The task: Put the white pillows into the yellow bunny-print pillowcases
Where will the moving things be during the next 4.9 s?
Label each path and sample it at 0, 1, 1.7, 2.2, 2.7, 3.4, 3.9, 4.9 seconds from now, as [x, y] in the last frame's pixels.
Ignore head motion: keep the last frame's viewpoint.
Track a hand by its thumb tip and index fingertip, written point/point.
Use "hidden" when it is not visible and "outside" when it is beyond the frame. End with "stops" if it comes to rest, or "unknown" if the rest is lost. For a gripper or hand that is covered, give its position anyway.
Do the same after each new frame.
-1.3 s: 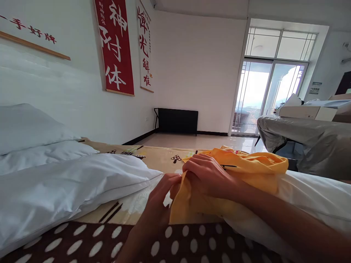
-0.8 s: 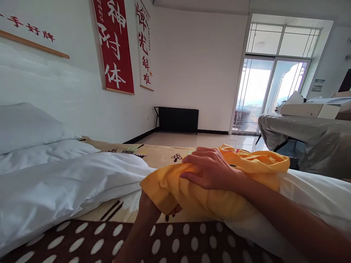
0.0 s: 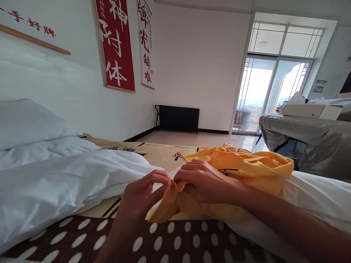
yellow bunny-print pillowcase: [233, 172] [235, 173] [230, 173] [232, 174] [232, 176] [236, 170] [231, 174] [224, 190]
white pillow: [304, 197] [304, 197] [304, 197] [304, 197] [304, 197] [304, 197] [304, 197] [300, 215]
right hand: [184, 185]/[179, 189] [185, 170]/[185, 173] [188, 172]/[187, 180] [181, 180]/[176, 181] [177, 185]/[176, 186] [183, 165]/[187, 167] [178, 170]/[191, 176] [210, 180]/[207, 173]

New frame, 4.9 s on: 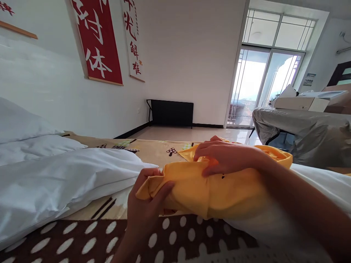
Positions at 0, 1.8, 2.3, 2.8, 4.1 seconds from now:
yellow bunny-print pillowcase: [217, 186] [194, 172] [192, 179] [183, 176] [187, 199]
white pillow: [291, 205] [297, 201] [276, 188] [287, 198] [286, 203]
right hand: [202, 177]/[200, 169] [275, 173]/[269, 155] [245, 135]/[240, 135] [254, 150]/[250, 147] [269, 134]/[265, 126]

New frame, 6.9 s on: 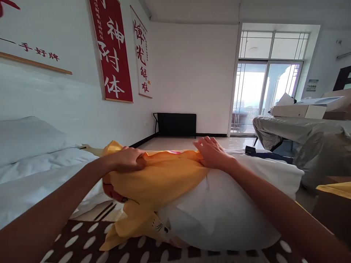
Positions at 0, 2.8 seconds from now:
yellow bunny-print pillowcase: [151, 183] [203, 164]
white pillow: [219, 205] [204, 199]
right hand: [200, 159]/[197, 151] [224, 181]/[224, 178]

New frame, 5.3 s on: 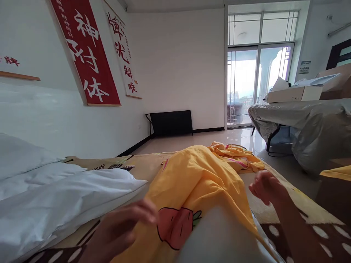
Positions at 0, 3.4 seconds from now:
left hand: [135, 232]/[148, 226] [115, 232]/[121, 234]
right hand: [267, 177]/[247, 186] [255, 182]/[255, 183]

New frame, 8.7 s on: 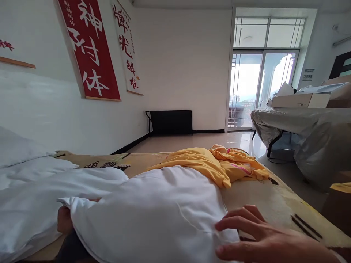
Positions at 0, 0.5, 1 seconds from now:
white pillow: [159, 212] [140, 221] [209, 220]
right hand: outside/[220, 257] outside [274, 183]/[271, 186]

